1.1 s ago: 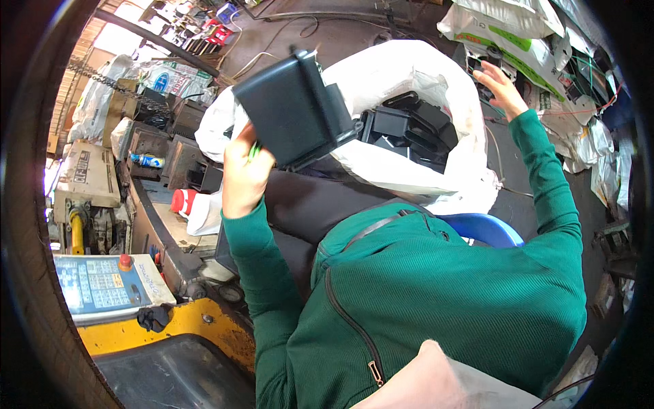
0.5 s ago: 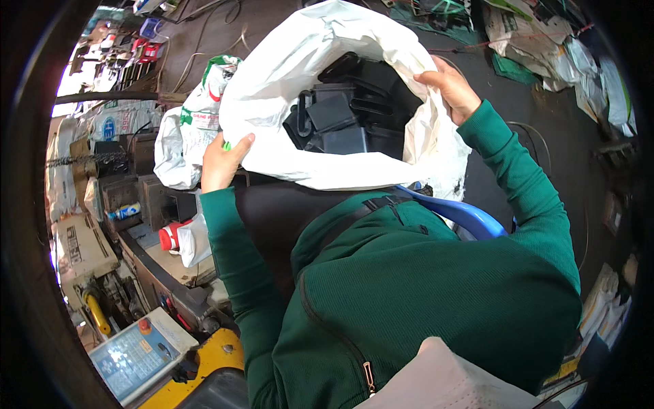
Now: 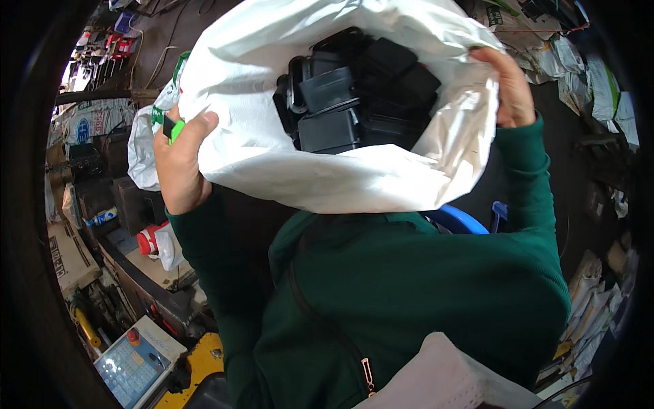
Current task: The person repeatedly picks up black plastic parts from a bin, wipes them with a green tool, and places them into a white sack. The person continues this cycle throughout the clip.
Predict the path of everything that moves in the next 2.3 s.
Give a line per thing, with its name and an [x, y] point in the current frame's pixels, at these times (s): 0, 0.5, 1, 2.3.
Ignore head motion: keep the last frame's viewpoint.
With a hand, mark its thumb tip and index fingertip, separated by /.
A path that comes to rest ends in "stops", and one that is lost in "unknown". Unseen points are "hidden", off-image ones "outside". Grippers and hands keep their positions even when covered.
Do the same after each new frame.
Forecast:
white sack of black parts: [342, 110] [410, 87] [334, 163] hidden
small green knife tool: [174, 129] [279, 64] [230, 144] [243, 276]
left hand: [214, 120]/[216, 95] [309, 81]/[312, 64] [245, 153]/[235, 126] [242, 272]/[243, 276]
right hand: [476, 53]/[462, 47] [528, 60]/[519, 56] [456, 10]/outside [125, 288]/[125, 294]

